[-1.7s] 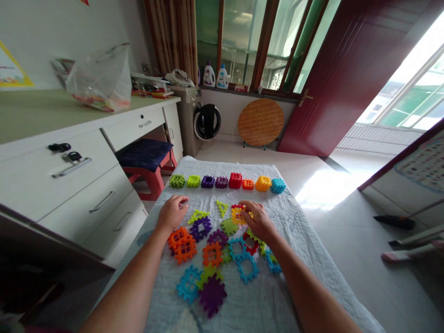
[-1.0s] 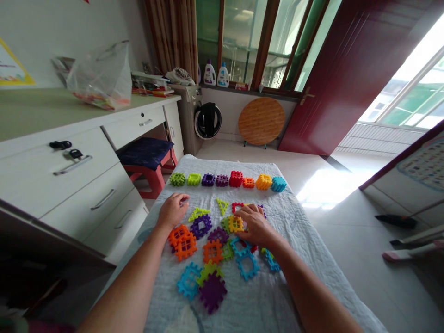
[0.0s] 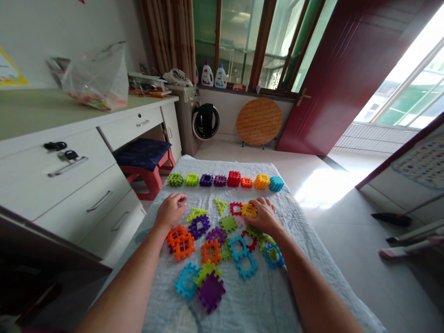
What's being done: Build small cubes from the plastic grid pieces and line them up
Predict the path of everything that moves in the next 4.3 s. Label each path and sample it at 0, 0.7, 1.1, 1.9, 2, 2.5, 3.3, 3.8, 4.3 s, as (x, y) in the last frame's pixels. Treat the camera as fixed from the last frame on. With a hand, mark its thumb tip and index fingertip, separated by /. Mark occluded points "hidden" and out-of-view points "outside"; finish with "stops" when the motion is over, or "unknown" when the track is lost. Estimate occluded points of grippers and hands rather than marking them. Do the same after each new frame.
yellow square grid piece: (250, 210) (248, 209) (262, 190) (263, 178) stops
second yellow square grid piece: (248, 213) (247, 212) (262, 192) (262, 179) (262, 179) (262, 179) hidden hidden hidden
right hand: (246, 218)/(247, 205) (246, 217)/(246, 205) (260, 196)/(262, 185) (264, 183)/(263, 174) (264, 185)/(263, 172) (265, 186)/(262, 174) (269, 212)/(264, 206) (251, 233)/(247, 218) (258, 229)/(251, 222)

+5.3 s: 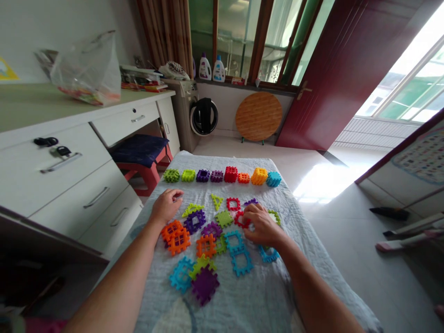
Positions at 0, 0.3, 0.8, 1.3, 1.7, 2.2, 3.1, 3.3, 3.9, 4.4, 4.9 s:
red square frame piece: (242, 219) (242, 221) (241, 222) (241, 222) (241, 222) (241, 222) (242, 223) (241, 223) (242, 222) (241, 221) (239, 204)
red square frame piece: (233, 204) (233, 204) (232, 209) (243, 207) (246, 218) (245, 215) (242, 220) (242, 220) (242, 219) (241, 219) (239, 202)
right hand: (245, 229)/(244, 226) (240, 213)/(236, 206) (236, 214)/(234, 215) (247, 208)/(244, 205) (246, 225)/(244, 209) (243, 222)/(243, 207) (240, 230)/(244, 218) (239, 230)/(244, 218) (241, 226)/(246, 214) (238, 226)/(245, 214) (237, 210)/(241, 199)

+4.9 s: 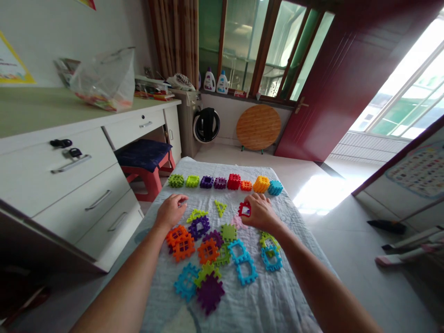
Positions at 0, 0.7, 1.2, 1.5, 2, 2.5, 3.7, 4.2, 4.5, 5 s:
red square frame piece: (244, 210) (234, 176) (235, 176) (235, 176) hidden hidden hidden hidden hidden hidden
red square frame piece: (244, 208) (234, 174) (235, 174) (235, 174) hidden hidden hidden hidden hidden hidden
pair of orange grid pieces: (180, 243) (180, 243) (180, 243) (180, 243) (180, 243) (176, 243) (187, 239) (238, 213) (237, 213) (245, 190)
right hand: (241, 217)/(245, 206) (235, 181)/(235, 172) (237, 182)/(235, 167) (244, 197)/(240, 183) (202, 249)/(193, 243) (177, 243)/(172, 231) (187, 250)/(189, 233) (238, 222)/(237, 206) (235, 222)/(235, 208) (244, 201)/(243, 189)

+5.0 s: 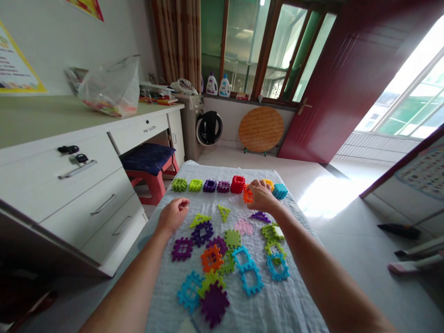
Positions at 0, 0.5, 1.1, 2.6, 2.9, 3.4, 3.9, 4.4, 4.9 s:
dark purple triangle piece: (260, 216) (260, 216) (260, 216) (260, 216) (260, 216) (244, 218) stops
right hand: (248, 205)/(247, 192) (254, 193)/(249, 184) (266, 183)/(266, 174) (267, 207)/(261, 200) (262, 221)/(259, 213) (249, 218)/(244, 215) (213, 237)/(206, 230) (207, 245)/(202, 227) (205, 243)/(204, 225)

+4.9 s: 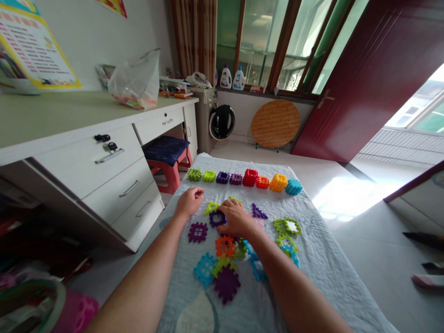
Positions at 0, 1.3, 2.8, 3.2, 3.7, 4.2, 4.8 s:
dark purple square frame piece: (218, 218) (224, 174) stops
purple square grid piece: (230, 232) (230, 232) (230, 232) (229, 232) (229, 222) stops
solid purple square piece: (227, 284) (227, 284) (227, 284) (227, 284) (227, 284) (227, 284) (225, 274)
right hand: (218, 229)/(217, 214) (223, 180)/(228, 171) (244, 195)/(241, 183) (237, 242)/(225, 227) (235, 223)/(233, 208) (227, 230)/(226, 221) (227, 263)/(223, 259)

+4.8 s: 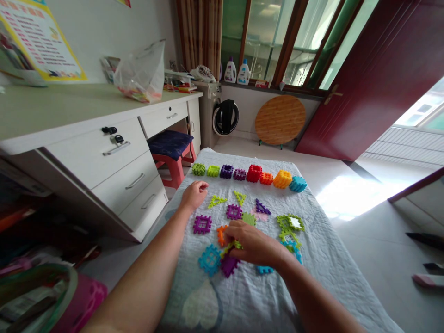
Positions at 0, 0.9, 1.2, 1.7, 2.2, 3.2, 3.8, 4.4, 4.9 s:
purple square grid piece: (234, 212) (234, 212) (234, 212) (234, 212) (234, 212) (234, 212) (233, 212) (232, 211) (240, 171)
solid purple square piece: (230, 265) (225, 235) (229, 220) (231, 228) (231, 228) (230, 232) (234, 209) (233, 209) (241, 170)
lime green triangle piece: (230, 248) (227, 229) (231, 215) (240, 215) (253, 209) hidden hidden hidden hidden
right hand: (231, 254)/(228, 249) (232, 234)/(231, 231) (235, 218)/(230, 217) (243, 217)/(240, 215) (258, 210)/(256, 210) (226, 245)/(228, 226) (230, 219)/(235, 206) (230, 219)/(235, 208) (241, 178)/(242, 167)

